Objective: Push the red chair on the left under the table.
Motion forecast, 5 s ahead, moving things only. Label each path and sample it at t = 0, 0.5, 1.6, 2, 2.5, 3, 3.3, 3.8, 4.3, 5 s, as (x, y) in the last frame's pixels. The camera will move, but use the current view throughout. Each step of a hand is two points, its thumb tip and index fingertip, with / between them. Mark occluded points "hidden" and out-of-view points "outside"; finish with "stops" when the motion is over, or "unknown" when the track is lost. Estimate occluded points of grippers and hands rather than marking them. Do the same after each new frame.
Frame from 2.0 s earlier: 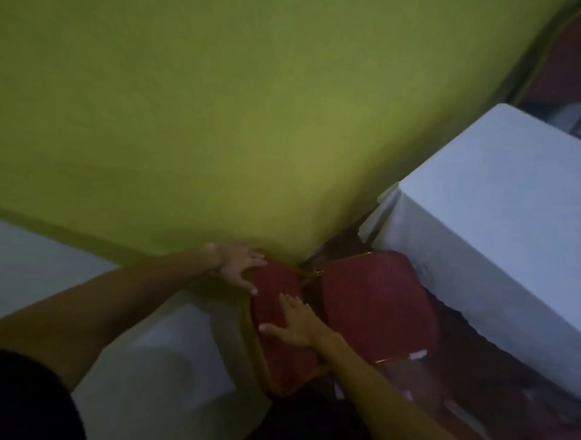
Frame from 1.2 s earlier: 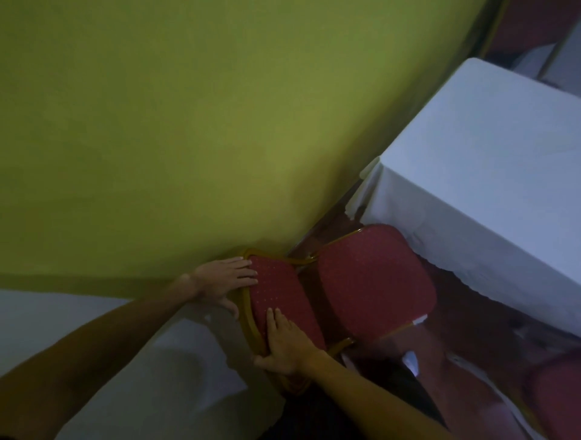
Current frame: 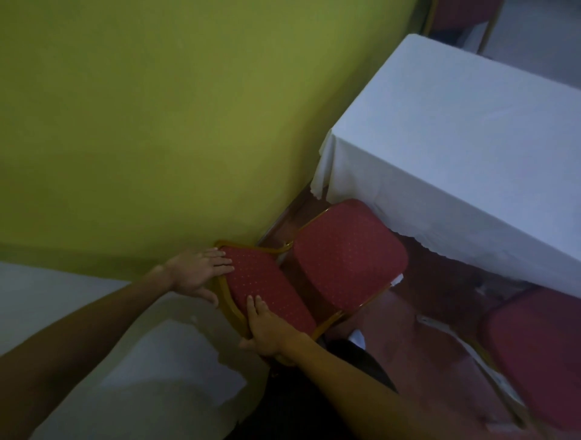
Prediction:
red padded chair with gold frame: (331, 269) (353, 278) (354, 269) (350, 266) (345, 260) stops
left hand: (220, 304)/(234, 264) (262, 347)/(266, 295) (296, 353)/(297, 312) (281, 334)/(298, 308) (272, 317)/(291, 292) (272, 319)/(291, 293) (280, 317)/(296, 292) (342, 330)/(347, 298) (484, 400)/(461, 348) outside
right hand: (238, 343)/(252, 295) (291, 379)/(291, 325) (359, 384)/(354, 347) (337, 371)/(344, 338) (321, 353)/(334, 331) (320, 356)/(334, 336) (323, 357)/(336, 327) (385, 351)/(387, 326) (530, 424)/(500, 383) outside

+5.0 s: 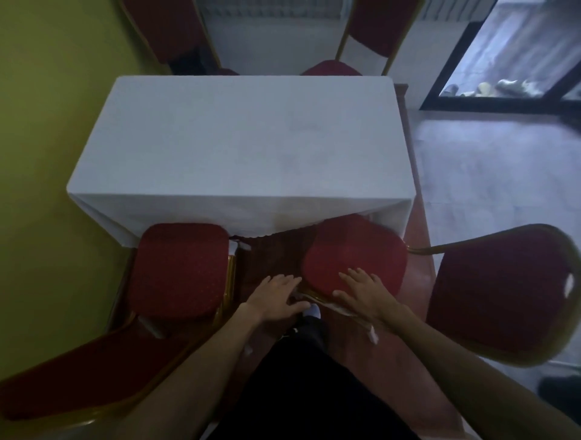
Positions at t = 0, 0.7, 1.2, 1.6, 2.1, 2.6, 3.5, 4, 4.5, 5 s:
red padded chair with gold frame: (379, 270) (379, 270) (379, 270) (372, 273) (369, 273) (364, 277) (334, 296) (322, 293) (315, 296) (306, 300)
left hand: (308, 300)/(299, 275) (402, 289)/(372, 269) (556, 306)/(486, 281) outside/(523, 297) outside/(522, 300) (569, 335)/(508, 314) (473, 437)/(420, 385) outside/(365, 396) outside/(323, 403) outside/(277, 402)
right hand: (335, 288)/(341, 273) (414, 271)/(399, 254) (554, 278)/(511, 249) outside/(549, 257) (580, 272)/(538, 260) (573, 292)/(531, 281) (502, 402)/(467, 367) (448, 416)/(425, 380) (399, 439)/(389, 400) outside/(338, 416)

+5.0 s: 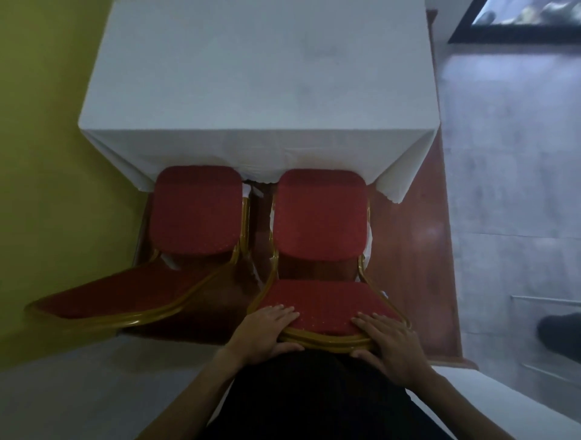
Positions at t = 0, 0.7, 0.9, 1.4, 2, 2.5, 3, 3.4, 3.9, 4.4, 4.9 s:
red padded chair with gold frame: (320, 238) (308, 242) (308, 242) (308, 241) (305, 240) stops
left hand: (303, 345)/(297, 309) (297, 351)/(288, 318) (296, 349)/(288, 316) (293, 350)/(285, 314) (291, 346)/(284, 306) (293, 343)/(285, 307) (294, 341)/(284, 304) (294, 345)/(284, 309) (292, 345)/(284, 308) (286, 341)/(278, 304) (286, 340)/(280, 302)
right hand: (352, 350)/(354, 319) (345, 355)/(346, 322) (344, 355)/(347, 322) (340, 355)/(344, 323) (337, 350)/(342, 318) (339, 345)/(344, 314) (339, 342)/(343, 311) (340, 345)/(344, 314) (337, 345)/(343, 313) (330, 343)/(338, 312) (330, 344)/(335, 313)

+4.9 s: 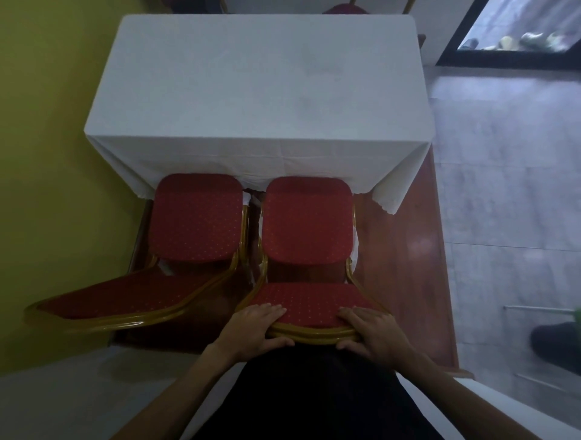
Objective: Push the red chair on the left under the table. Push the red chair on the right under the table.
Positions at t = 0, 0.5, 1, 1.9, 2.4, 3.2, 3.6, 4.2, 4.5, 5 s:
red padded chair with gold frame: (307, 243) (316, 241) (295, 234) (295, 234) (295, 234) hidden hidden hidden hidden hidden
red padded chair with gold frame: (348, 9) (348, 9) (348, 9) (348, 9) (348, 9) (348, 9) (348, 9) (348, 9) (362, 18) (360, 23)
left hand: (292, 340)/(285, 304) (308, 318)/(300, 286) (389, 279)/(364, 255) (497, 140)/(466, 140) (496, 32)/(469, 28) outside outside outside outside outside
right hand: (336, 344)/(340, 314) (346, 325)/(341, 291) (433, 272)/(419, 248) (547, 133)/(531, 130) (551, 7)/(535, 17) outside outside outside outside outside

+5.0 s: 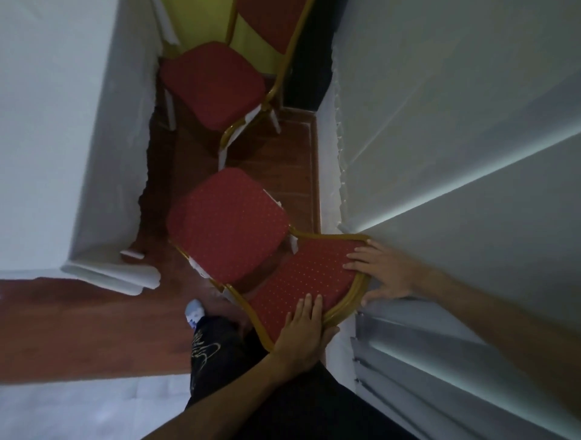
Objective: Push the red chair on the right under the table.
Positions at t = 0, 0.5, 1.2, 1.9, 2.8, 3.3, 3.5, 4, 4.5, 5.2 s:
red padded chair with gold frame: (249, 241) (230, 220) (222, 217) (228, 223) (214, 214) (216, 202) (219, 200) (222, 197) (221, 191) (222, 190)
left hand: (337, 325)/(318, 294) (305, 279)/(286, 261) (292, 269)/(265, 250) (319, 269)/(282, 267) (312, 216)/(274, 229) (324, 170)/(287, 192) (329, 162)/(292, 187) (333, 152)/(298, 177) (330, 135)/(296, 158) (331, 139)/(296, 162)
right hand: (358, 301)/(343, 263) (329, 256)/(315, 227) (317, 245)/(293, 221) (338, 238)/(311, 224) (321, 186)/(301, 175) (326, 146)/(300, 143) (329, 140)/(302, 137) (332, 127)/(302, 129) (327, 114)/(299, 116) (330, 116)/(302, 120)

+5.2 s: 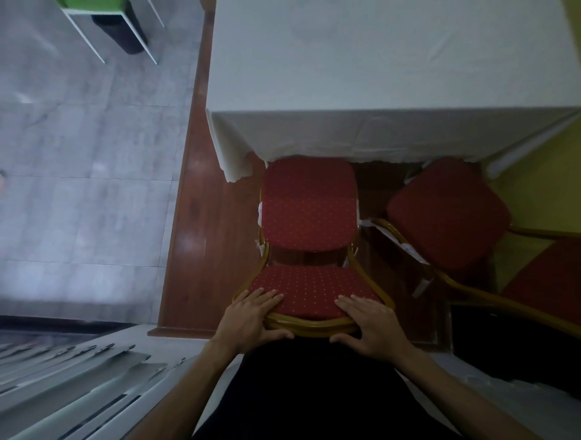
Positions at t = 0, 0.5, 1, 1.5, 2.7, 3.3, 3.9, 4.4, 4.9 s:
red padded chair with gold frame: (468, 227) (468, 227) (468, 227) (468, 227) (468, 227) (458, 228) (452, 226) (449, 225) (449, 217)
left hand: (293, 335)/(282, 291) (289, 337)/(276, 294) (288, 337)/(276, 294) (286, 335)/(277, 294) (541, 290)/(504, 251) outside outside outside outside
right hand: (331, 336)/(338, 301) (324, 339)/(329, 302) (324, 341)/(328, 303) (323, 340)/(329, 304) outside outside outside outside outside

